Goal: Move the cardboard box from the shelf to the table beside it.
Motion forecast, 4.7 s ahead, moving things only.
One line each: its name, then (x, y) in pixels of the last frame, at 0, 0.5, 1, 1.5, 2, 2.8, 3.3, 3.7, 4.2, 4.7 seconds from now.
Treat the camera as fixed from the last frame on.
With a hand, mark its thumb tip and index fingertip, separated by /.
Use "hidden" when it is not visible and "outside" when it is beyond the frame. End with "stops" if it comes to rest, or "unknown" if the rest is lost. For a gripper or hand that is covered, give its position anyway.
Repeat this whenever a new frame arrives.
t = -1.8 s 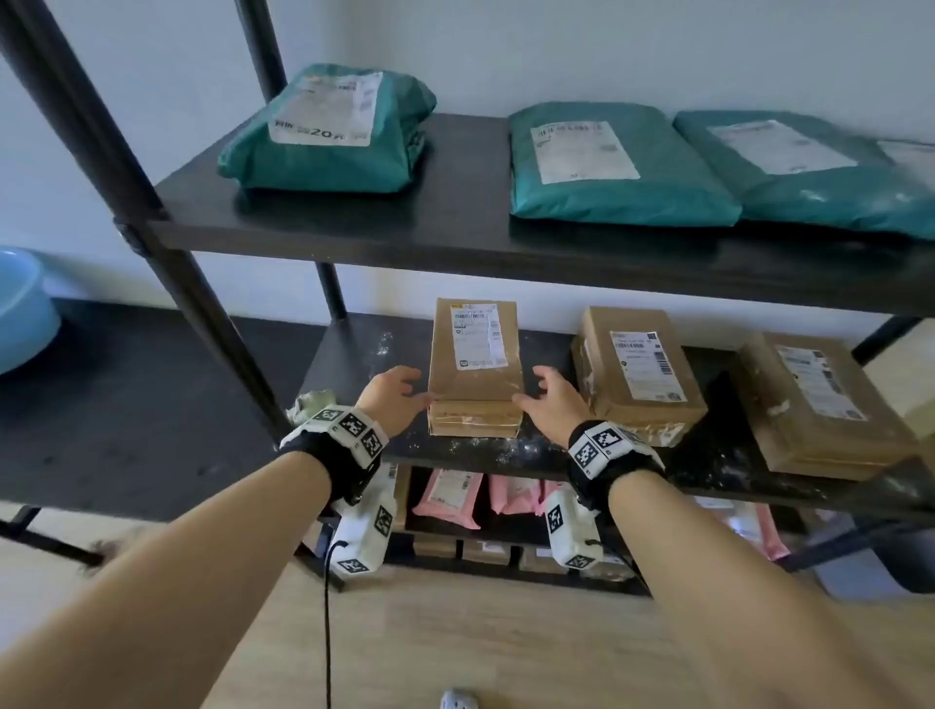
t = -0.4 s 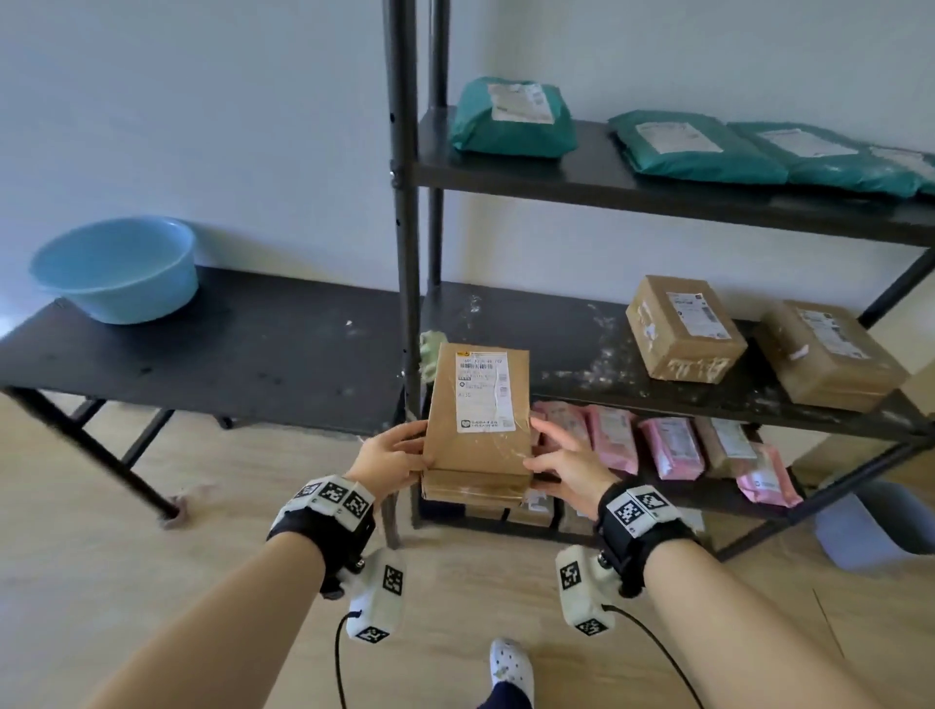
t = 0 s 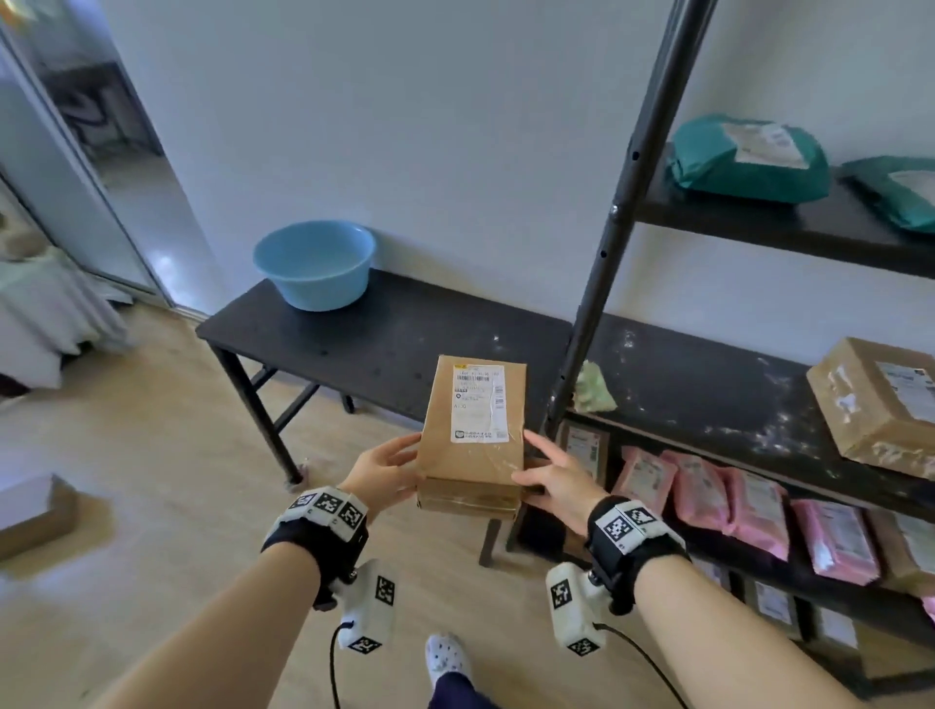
cardboard box with white label: (473, 434) (393, 313) (388, 305) stops
cardboard box with torn tape: (879, 405) (879, 405) (879, 405) (879, 405) (879, 405) (867, 417) (875, 427) (726, 471) (484, 403) (446, 343)
left hand: (425, 481)/(426, 440) (350, 329)/(356, 312) (354, 314)/(343, 298) (414, 358)/(415, 345) (710, 453)/(700, 439) (889, 415)/(857, 396) (884, 436)/(865, 409) (714, 521)/(707, 468) (459, 440)/(444, 412) (412, 337)/(409, 325)
right hand: (515, 482)/(517, 433) (406, 340)/(421, 318) (389, 329)/(412, 311) (470, 369)/(473, 362) (812, 484)/(807, 475) outside outside (829, 542)/(818, 489) (525, 451)/(533, 406) (462, 355)/(476, 334)

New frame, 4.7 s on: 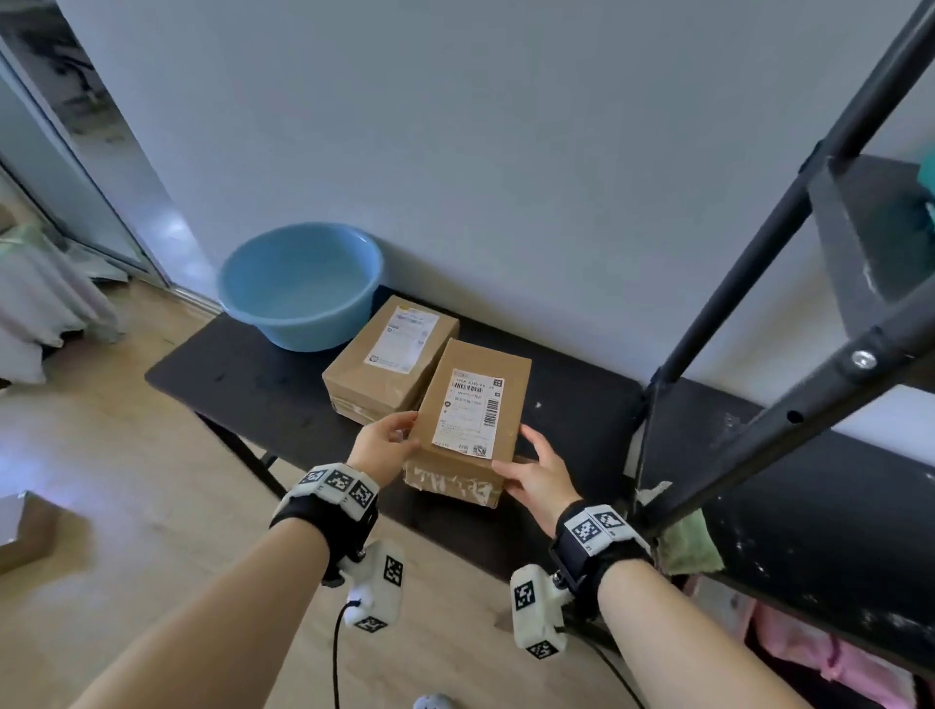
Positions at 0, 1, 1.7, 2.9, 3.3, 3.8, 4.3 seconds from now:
cardboard box with torn tape: (467, 420) (453, 388) stops
cardboard box with barcode label: outside outside outside outside outside outside (577, 655)
left hand: (419, 440)/(417, 413) (533, 634)/(524, 599) outside outside outside outside outside
right hand: (493, 470)/(512, 426) (624, 655)/(629, 616) outside outside outside outside outside

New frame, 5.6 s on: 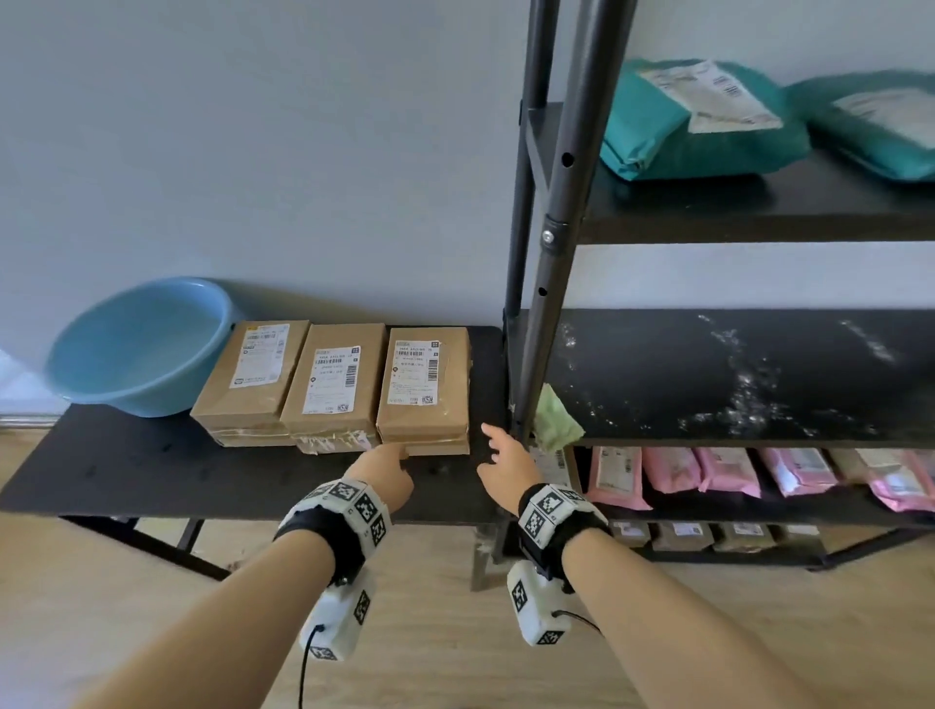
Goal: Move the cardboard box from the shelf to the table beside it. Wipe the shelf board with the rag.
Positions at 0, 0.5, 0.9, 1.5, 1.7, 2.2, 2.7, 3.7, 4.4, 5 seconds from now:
light green rag: (554, 420) (554, 420) (546, 415) (572, 396) (590, 406) (588, 374) (540, 377) (561, 374) (538, 357) (516, 338)
left hand: (399, 468)/(406, 449) (499, 512)/(497, 489) (545, 473)/(535, 459) (539, 480)/(534, 459) (537, 469)/(533, 444) (546, 481)/(542, 453) (580, 438)/(565, 453) (573, 412)/(560, 428) (580, 399)/(567, 407) (573, 408)/(562, 406)
right hand: (483, 466)/(482, 424) (591, 491)/(570, 449) (581, 423)/(556, 391) (576, 410)/(562, 381) (596, 423)/(581, 393) (596, 395)/(575, 361) (558, 392)/(528, 367) (592, 385)/(556, 368) (566, 374)/(537, 346) (540, 346)/(510, 329)

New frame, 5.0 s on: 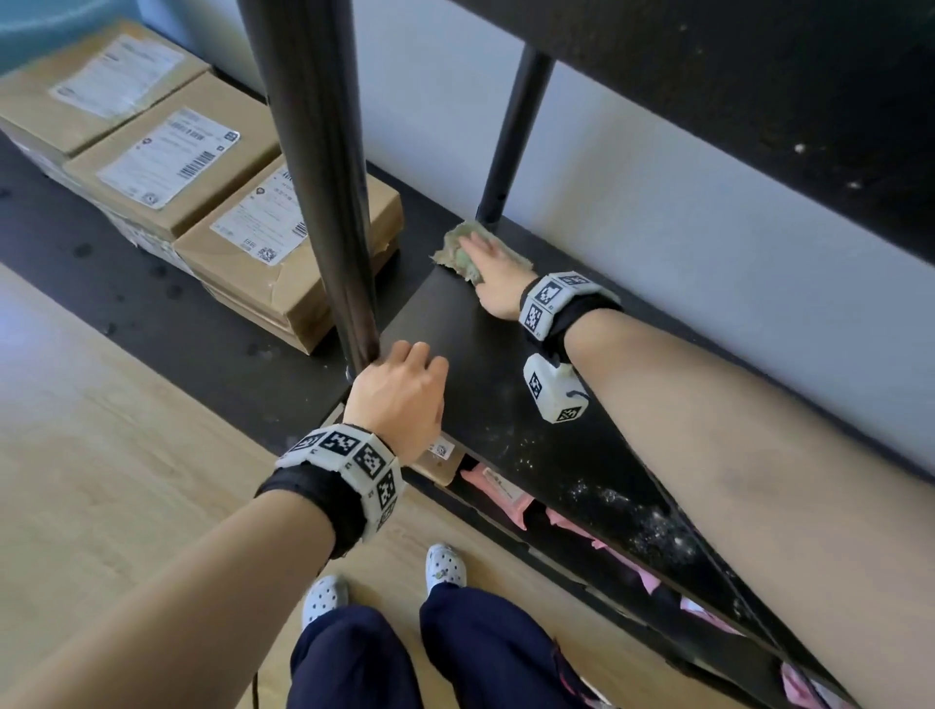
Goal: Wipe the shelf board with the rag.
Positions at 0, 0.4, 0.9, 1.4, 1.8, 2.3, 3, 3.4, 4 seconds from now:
light green rag: (473, 251) (481, 249) (499, 231) (467, 236) (409, 296) (410, 358) (501, 439) (599, 452) (609, 417)
left hand: (443, 384)/(439, 371) (437, 384)/(434, 372) (440, 392)/(440, 379) (422, 396)/(423, 380) (387, 414)/(382, 404) (369, 420)/(365, 407) (418, 426)/(409, 426) (424, 431)/(416, 429) (457, 417)/(470, 402)
right hand: (488, 280)/(468, 233) (510, 277)/(485, 238) (520, 264)/(498, 228) (490, 268)/(473, 220) (442, 317)/(412, 276) (424, 381)/(392, 340) (453, 478)/(487, 413) (560, 469)/(596, 426) (577, 435)/(602, 397)

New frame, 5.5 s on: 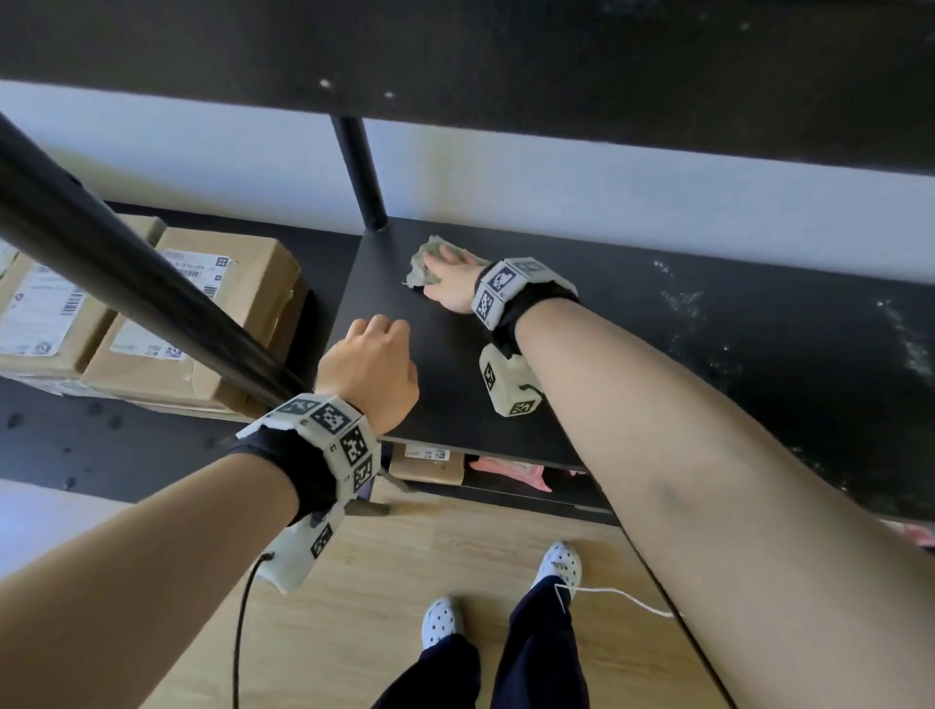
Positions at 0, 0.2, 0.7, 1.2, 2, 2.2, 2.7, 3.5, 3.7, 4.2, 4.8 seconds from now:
light green rag: (431, 263) (524, 239) (485, 254) (433, 347) (501, 400) (567, 428) (638, 434) (615, 446) (650, 383) (686, 447) (657, 472)
left hand: (406, 351)/(404, 338) (407, 344)/(400, 341) (427, 350)/(424, 347) (407, 398)/(407, 382) (426, 407)/(418, 414) (438, 419)/(432, 420) (483, 444)/(474, 448) (579, 452)/(562, 452) (589, 457)/(569, 457) (629, 455)/(608, 449) (605, 508)/(594, 481)
right hand: (434, 289)/(436, 258) (507, 259)/(516, 237) (473, 281)/(468, 247) (416, 390)/(399, 342) (481, 435)/(485, 375) (537, 464)/(551, 403) (608, 464)/(620, 408) (600, 492)/(581, 430) (651, 417)/(630, 367) (687, 487)/(660, 429) (655, 517)/(624, 454)

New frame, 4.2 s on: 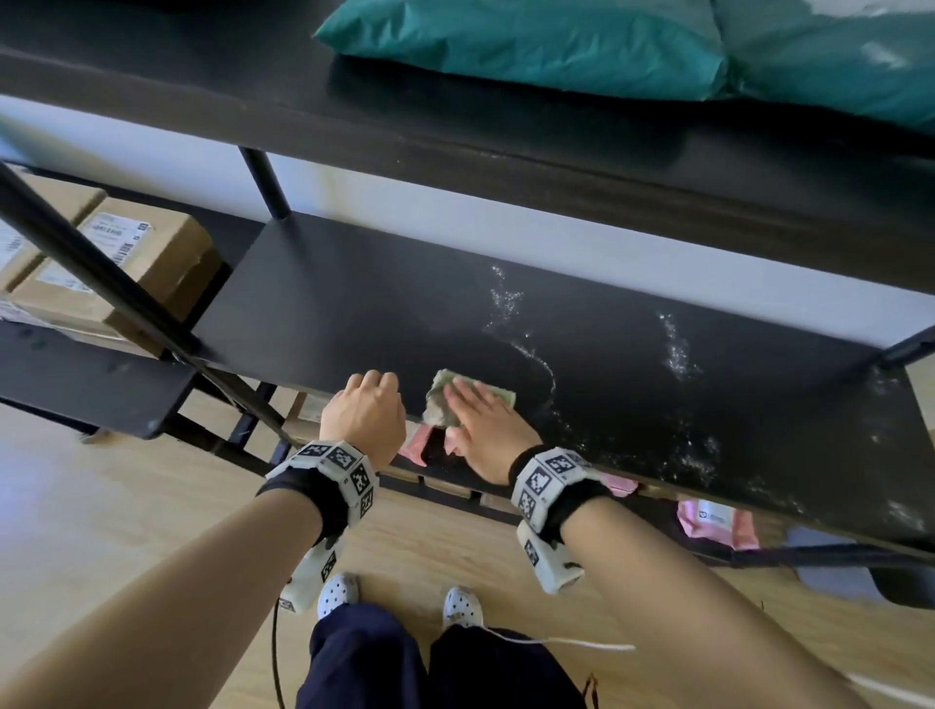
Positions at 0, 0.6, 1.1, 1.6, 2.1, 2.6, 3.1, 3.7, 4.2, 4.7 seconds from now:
light green rag: (463, 398) (433, 412) (425, 400) (436, 388) (431, 328) (452, 292) (487, 262) (559, 288) (582, 287) (493, 292)
left hand: (398, 388)/(394, 388) (380, 429)/(383, 413) (377, 430)/(380, 411) (387, 392)/(389, 379) (347, 341)/(354, 334) (337, 329)/(340, 327) (359, 317)/(362, 315) (399, 332)/(400, 328) (442, 341)/(441, 337) (415, 347)/(413, 340)
right hand: (453, 425)/(451, 385) (421, 443)/(414, 397) (403, 432)/(408, 388) (413, 415)/(415, 375) (418, 350)/(419, 317) (435, 314)/(445, 282) (483, 272)/(489, 251) (566, 302)/(563, 281) (579, 298)/(579, 273) (507, 306)/(482, 282)

